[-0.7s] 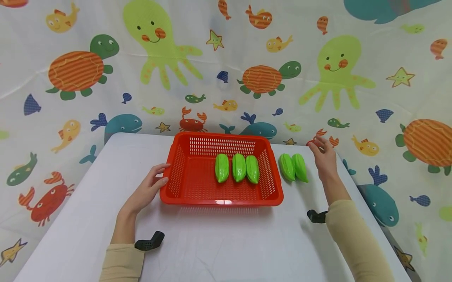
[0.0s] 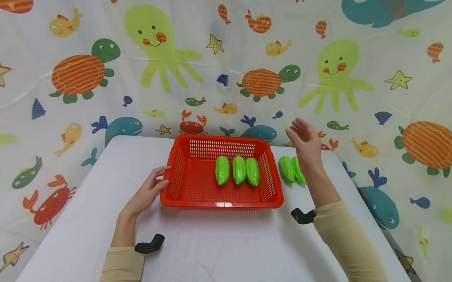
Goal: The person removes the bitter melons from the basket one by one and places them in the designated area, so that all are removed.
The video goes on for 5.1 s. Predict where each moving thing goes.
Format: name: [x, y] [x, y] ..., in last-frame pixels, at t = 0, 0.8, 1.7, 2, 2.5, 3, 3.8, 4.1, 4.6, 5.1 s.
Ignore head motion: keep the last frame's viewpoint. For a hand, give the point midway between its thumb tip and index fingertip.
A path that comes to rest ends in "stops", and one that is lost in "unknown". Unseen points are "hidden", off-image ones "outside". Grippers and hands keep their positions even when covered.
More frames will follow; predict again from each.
right hand: [289, 123] [270, 120] [244, 118] [238, 118] [231, 123] [221, 136] [219, 155] [218, 159] [215, 162] [213, 167]

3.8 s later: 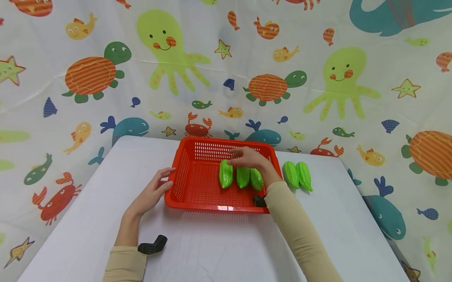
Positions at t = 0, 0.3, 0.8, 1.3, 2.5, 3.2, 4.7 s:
green bitter melon: [226, 174] [226, 174] [226, 174] [224, 174] [223, 173] [223, 172] [224, 161]
right hand: [223, 158] [223, 162] [220, 164] [218, 170] [212, 171] [212, 171] [215, 158]

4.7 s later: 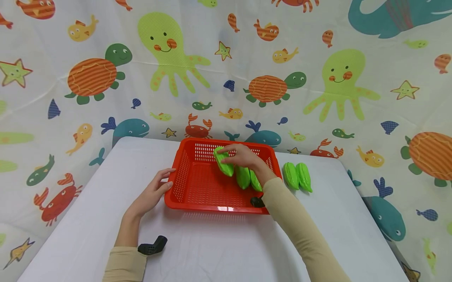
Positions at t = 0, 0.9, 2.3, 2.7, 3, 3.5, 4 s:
green bitter melon: [224, 161] [231, 143] [279, 148] [301, 154] [313, 161] [320, 174] [317, 179]
right hand: [215, 158] [225, 136] [276, 140] [299, 146] [311, 152] [317, 166] [314, 173]

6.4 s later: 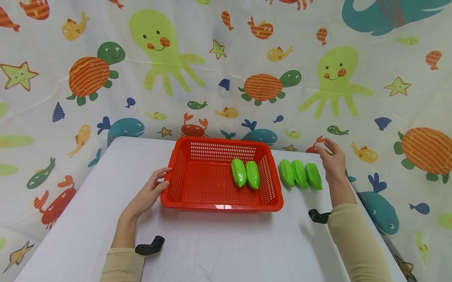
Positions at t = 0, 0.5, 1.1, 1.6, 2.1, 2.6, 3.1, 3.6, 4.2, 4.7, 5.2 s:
right hand: [319, 141] [310, 130] [293, 122] [269, 120] [255, 123] [246, 129] [236, 144] [234, 157] [234, 159] [230, 165] [227, 169]

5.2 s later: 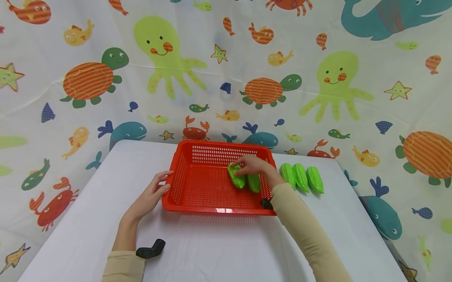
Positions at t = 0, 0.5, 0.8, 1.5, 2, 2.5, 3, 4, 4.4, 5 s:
green bitter melon: [237, 175] [236, 175] [237, 175] [237, 175] [237, 175] [237, 175] [236, 172] [236, 155] [242, 149] [255, 142]
right hand: [228, 172] [227, 173] [226, 174] [226, 174] [226, 175] [226, 175] [225, 171] [229, 152] [236, 144] [250, 136]

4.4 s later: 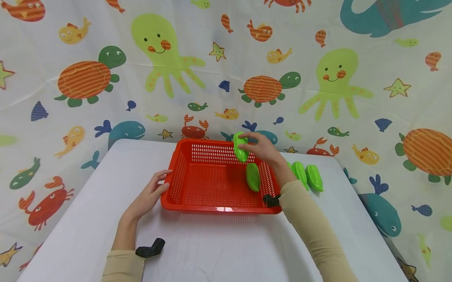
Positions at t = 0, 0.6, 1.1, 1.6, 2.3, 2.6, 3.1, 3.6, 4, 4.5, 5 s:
green bitter melon: [241, 147] [254, 141] [277, 150] [299, 173] [303, 200] [303, 206] [300, 212] [302, 206] stops
right hand: [234, 142] [249, 135] [275, 143] [296, 164] [299, 194] [297, 200] [293, 206] [296, 201] stops

